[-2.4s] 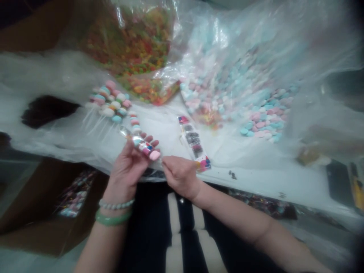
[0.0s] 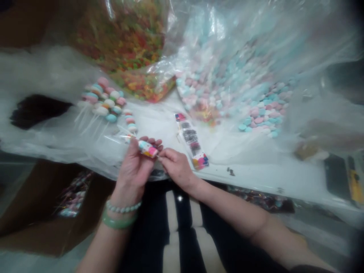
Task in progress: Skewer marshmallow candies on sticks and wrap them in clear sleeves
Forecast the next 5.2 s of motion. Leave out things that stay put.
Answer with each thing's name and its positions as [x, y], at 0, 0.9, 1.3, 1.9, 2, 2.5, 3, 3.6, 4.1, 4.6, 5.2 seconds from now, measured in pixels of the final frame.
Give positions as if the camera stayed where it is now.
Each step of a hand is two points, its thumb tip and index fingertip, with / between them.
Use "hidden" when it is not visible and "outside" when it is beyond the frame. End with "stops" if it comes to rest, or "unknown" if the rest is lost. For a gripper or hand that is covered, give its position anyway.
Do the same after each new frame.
marshmallow candy skewer: [143, 147] [139, 149] [137, 149] [138, 149] [140, 149] [136, 150] [143, 146] [137, 136] [136, 138] [162, 136] [149, 131]
clear printed sleeve: [142, 146] [137, 148] [136, 148] [137, 149] [139, 148] [134, 149] [141, 144] [136, 135] [136, 138] [162, 136] [150, 130]
left hand: [137, 134]/[146, 139] [123, 134]/[128, 137] [115, 134]/[123, 136] [120, 138]/[127, 138] [122, 138]/[130, 138] [117, 134]/[121, 138] [136, 132]/[142, 138] [159, 146]/[160, 146] [163, 142]/[165, 141] [167, 151]/[167, 159] [149, 145]/[149, 148]
right hand: [159, 159]/[156, 162] [157, 164]/[155, 168] [155, 165]/[155, 168] [155, 165]/[153, 166] [156, 164]/[153, 165] [156, 164]/[154, 167] [165, 159]/[163, 163] [165, 157]/[155, 159] [159, 151]/[156, 156] [159, 143]/[161, 138] [179, 120]/[176, 123]

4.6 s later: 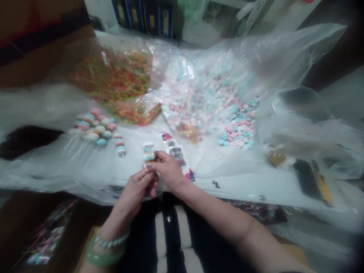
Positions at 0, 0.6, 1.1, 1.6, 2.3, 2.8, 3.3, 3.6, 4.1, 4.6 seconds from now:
marshmallow candy skewer: [150, 158] [138, 154] [140, 157] [148, 157] [152, 197] [140, 142] [124, 196] [80, 222] hidden hidden
clear printed sleeve: [150, 157] [139, 152] [140, 156] [149, 156] [154, 198] [141, 140] [124, 196] [80, 222] hidden hidden
gold twist tie: hidden hidden [155, 155] [141, 168] [136, 195] [129, 164] [134, 191] [98, 212] hidden hidden
left hand: [154, 171]/[155, 179] [137, 166]/[138, 170] [139, 167]/[140, 173] [148, 168]/[146, 176] [141, 194]/[136, 201] [125, 171]/[126, 169] [124, 201]/[131, 188] unknown
right hand: [146, 165]/[148, 159] [166, 141]/[165, 143] [154, 156]/[154, 158] [153, 171]/[142, 170] [139, 200]/[142, 200] [129, 167]/[126, 173] [126, 195]/[131, 198] [132, 199]/[129, 206] [182, 161]/[181, 155] [182, 152]/[183, 149]

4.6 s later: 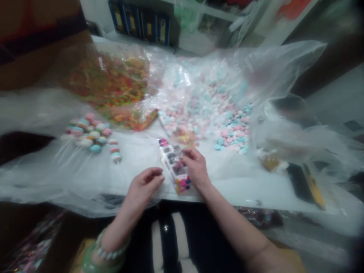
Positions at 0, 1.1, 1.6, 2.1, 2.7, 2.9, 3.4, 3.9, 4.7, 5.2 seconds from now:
marshmallow candy skewer: [115, 150] [115, 150] [115, 150] [115, 150] [115, 150] [115, 150] [115, 150] [115, 150] [139, 150] [136, 151]
clear printed sleeve: [177, 165] [119, 177] [100, 183] [93, 179] [95, 178] [97, 178] [96, 176] [100, 179] [128, 176] [125, 177]
left hand: [166, 177]/[164, 173] [122, 168]/[122, 173] [93, 171]/[89, 177] [90, 169]/[91, 173] [93, 169]/[92, 170] [94, 171]/[91, 170] [93, 169]/[91, 169] [99, 172]/[98, 171] [126, 168]/[131, 162] [124, 168]/[130, 163]
right hand: [180, 158]/[180, 155] [128, 177]/[133, 179] [113, 185]/[119, 190] [111, 129]/[104, 126] [115, 126]/[114, 128] [112, 128]/[110, 128] [113, 128]/[111, 129] [126, 150]/[127, 152] [156, 146]/[155, 150] [149, 146]/[150, 150]

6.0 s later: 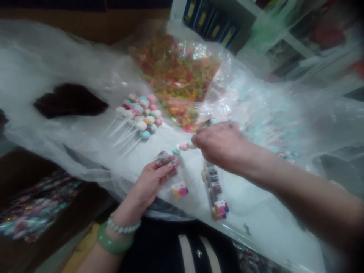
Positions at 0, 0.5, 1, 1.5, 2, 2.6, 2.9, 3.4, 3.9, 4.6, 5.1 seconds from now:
marshmallow candy skewer: [184, 147] [181, 147] [184, 156] [188, 165] [192, 181] [201, 175] [196, 175] [209, 170] [201, 182] [191, 189] [189, 190]
clear printed sleeve: [173, 174] [173, 174] [173, 171] [169, 170] [184, 178] [164, 165] [181, 172] [158, 162] [161, 164] [160, 167] [157, 167]
left hand: [174, 164]/[174, 159] [173, 163]/[174, 159] [173, 162]/[174, 155] [168, 157]/[172, 152] [185, 165]/[185, 166] [158, 158]/[164, 160] [183, 167]/[183, 167] [159, 164]/[163, 164] stops

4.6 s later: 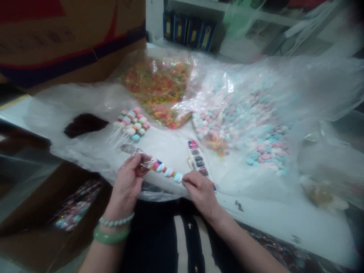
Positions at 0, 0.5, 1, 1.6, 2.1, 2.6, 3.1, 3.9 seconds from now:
marshmallow candy skewer: [168, 171] [168, 173] [169, 172] [168, 172] [173, 163] [176, 162] [171, 154] [183, 154]
clear printed sleeve: [141, 158] [142, 159] [143, 158] [138, 160] [141, 159] [139, 158] [158, 161] [151, 160]
left hand: [141, 155]/[143, 157] [143, 158]/[146, 158] [144, 156]/[144, 157] [138, 157]/[140, 158] [140, 156]/[142, 157] [139, 154]/[142, 157] [165, 158]/[162, 161] [152, 157]/[156, 157]
right hand: [186, 181]/[181, 185] [183, 184]/[182, 186] [189, 183]/[184, 189] [187, 179]/[182, 183] [192, 178]/[183, 179] [188, 175]/[185, 176] [178, 171]/[178, 169] [192, 170]/[190, 171]

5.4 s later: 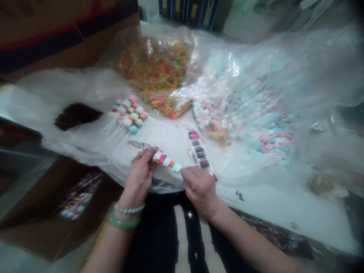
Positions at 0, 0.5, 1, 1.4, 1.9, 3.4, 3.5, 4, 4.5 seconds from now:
marshmallow candy skewer: [167, 162] [168, 163] [169, 166] [167, 162] [172, 156] [188, 160] [189, 160] [188, 161] [188, 164]
clear printed sleeve: [147, 150] [152, 149] [152, 152] [151, 149] [156, 139] [178, 140] [182, 142] [177, 144] [175, 146]
left hand: [154, 147]/[155, 148] [156, 147]/[164, 150] [158, 150]/[163, 156] [157, 146]/[165, 151] [165, 138]/[167, 138] [185, 139]/[185, 144] [188, 140]/[188, 146] [183, 141]/[185, 150] [181, 143]/[186, 152]
right hand: [189, 175]/[180, 177] [180, 178]/[181, 176] [184, 177]/[184, 176] [179, 177]/[178, 177] [185, 176]/[182, 179] [199, 179]/[198, 182] [200, 178]/[197, 181] [200, 178]/[198, 179] [197, 182]/[197, 178]

